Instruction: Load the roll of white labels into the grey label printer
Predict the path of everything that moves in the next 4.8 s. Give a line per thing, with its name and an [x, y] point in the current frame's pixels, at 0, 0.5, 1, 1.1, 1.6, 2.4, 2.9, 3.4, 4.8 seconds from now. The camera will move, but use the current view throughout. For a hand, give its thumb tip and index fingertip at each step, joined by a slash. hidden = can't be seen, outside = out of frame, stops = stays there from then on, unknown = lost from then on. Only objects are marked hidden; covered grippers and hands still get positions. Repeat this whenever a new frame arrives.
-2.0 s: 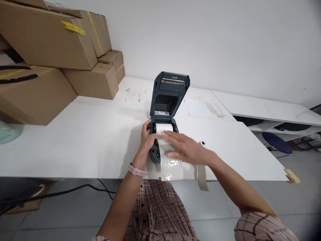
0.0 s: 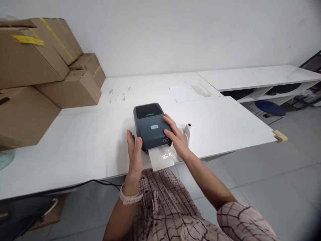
grey label printer: [151, 127] [152, 127] [153, 126] [153, 126] [153, 127] [154, 126] [154, 128] [152, 120] [153, 117]
large wide roll of white labels: hidden hidden hidden hidden hidden hidden hidden [152, 124] [179, 108]
left hand: [137, 136]/[128, 129] [145, 135]/[141, 127] [146, 134]/[144, 126] [144, 138]/[138, 131] [160, 160]/[156, 168] [138, 146]/[134, 134] [137, 147]/[134, 135] [137, 120]/[135, 113] [142, 128]/[139, 118]
right hand: [165, 131]/[162, 117] [164, 134]/[164, 126] [164, 137]/[167, 125] [164, 135]/[169, 125] [161, 139]/[151, 128] [169, 143]/[173, 128] [171, 144]/[172, 131] [163, 100]/[170, 83] [176, 109]/[175, 90]

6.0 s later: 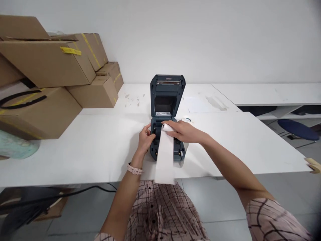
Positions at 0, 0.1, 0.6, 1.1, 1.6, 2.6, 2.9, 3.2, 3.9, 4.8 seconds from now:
grey label printer: [167, 123] [167, 122] [167, 122] [167, 121] [167, 121] [167, 121] [167, 121] [166, 122] [168, 137] [167, 136]
small narrow roll of white labels: [167, 128] [165, 132] [165, 137] [164, 136] [164, 136] [165, 136] [166, 136] [165, 136] hidden hidden
left hand: [154, 135]/[152, 124] [155, 135]/[152, 124] [155, 135]/[152, 124] [156, 135]/[152, 124] [158, 134]/[147, 122] [159, 133]/[148, 122] [160, 133]/[148, 122] [166, 142]/[156, 125] [150, 162]/[149, 159] [158, 152]/[148, 147]
right hand: [168, 132]/[161, 124] [164, 135]/[158, 129] [169, 145]/[159, 137] [174, 181]/[163, 160] [182, 172]/[161, 158] [177, 171]/[159, 151] [170, 178]/[160, 153] [201, 132]/[192, 107] [182, 134]/[175, 129] [179, 145]/[183, 133]

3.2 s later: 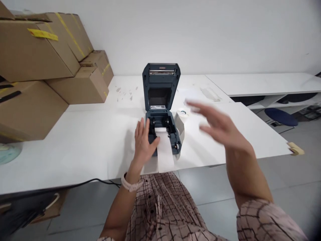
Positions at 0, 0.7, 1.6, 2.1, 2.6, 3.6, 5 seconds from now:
grey label printer: [161, 115] [163, 131] [163, 130] [165, 132] [165, 132] [162, 116] [161, 117]
small narrow roll of white labels: [160, 131] hidden hidden hidden hidden [159, 129] [195, 128]
left hand: [161, 136]/[151, 119] [146, 158]/[144, 155] [154, 147]/[144, 142] [168, 160]/[160, 173] [138, 136]/[139, 132] [153, 129]/[146, 113] [152, 129]/[144, 113]
right hand: [197, 124]/[188, 98] [178, 127]/[170, 123] [175, 138]/[178, 126] [174, 141]/[177, 125] [177, 144]/[179, 125] [158, 124]/[154, 125] [180, 119]/[176, 110]

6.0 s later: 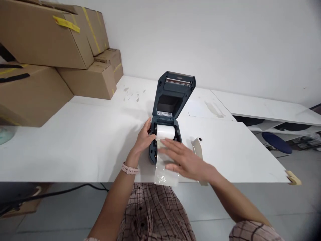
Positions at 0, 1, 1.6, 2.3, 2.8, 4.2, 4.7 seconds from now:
grey label printer: [167, 122] [171, 123] [169, 138] [168, 140] [172, 146] [173, 130] [171, 123]
left hand: [156, 136]/[151, 117] [167, 162]/[146, 141] [162, 145]/[147, 131] [160, 165]/[151, 163] [168, 180]/[159, 187] [156, 130]/[150, 121] [155, 136]/[153, 126]
right hand: [164, 165]/[157, 147] [205, 72]/[189, 71] [182, 148]/[185, 133] [183, 150]/[184, 137] [178, 156]/[179, 141] [191, 104]/[197, 88] [168, 110]/[172, 88]

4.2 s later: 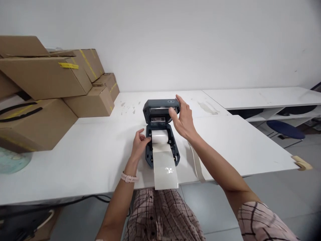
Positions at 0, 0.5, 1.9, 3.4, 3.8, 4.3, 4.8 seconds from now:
grey label printer: [161, 133] [162, 128] [161, 129] [158, 126] [161, 128] [162, 141] [162, 140]
small narrow roll of white labels: hidden hidden [192, 140] [160, 140] stops
left hand: [150, 136]/[145, 129] [150, 141]/[148, 133] [150, 141]/[147, 132] [159, 146]/[155, 133] [172, 186]/[173, 177] [153, 151]/[142, 142] [152, 157]/[143, 150]
right hand: [170, 109]/[174, 95] [155, 116]/[155, 98] [194, 142]/[188, 138] [177, 140]/[169, 130] [182, 91]/[171, 87] [172, 149]/[180, 133] [171, 151]/[177, 138]

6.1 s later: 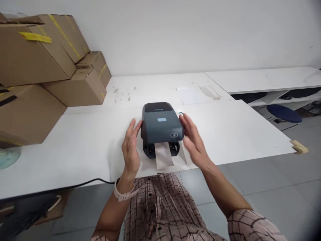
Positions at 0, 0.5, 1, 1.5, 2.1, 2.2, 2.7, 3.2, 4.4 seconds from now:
grey label printer: [161, 129] [160, 116] [160, 117] [159, 118] [159, 117] [159, 118] [159, 115] [157, 116] [159, 132]
large wide roll of white labels: [181, 115] [181, 115] [181, 115] [181, 115] [177, 116] [176, 114] [153, 126] [149, 127] hidden
small narrow roll of white labels: [158, 131] [158, 131] [157, 133] [195, 128] [191, 129] stops
left hand: [132, 134]/[134, 120] [152, 130]/[144, 116] unknown
right hand: [183, 139]/[184, 115] [167, 92]/[170, 72] [156, 136]/[149, 131] [196, 131]/[191, 126] [179, 124]/[174, 113] [177, 119]/[173, 113] [157, 135]/[154, 125] [160, 167]/[153, 147] [175, 135]/[171, 129]

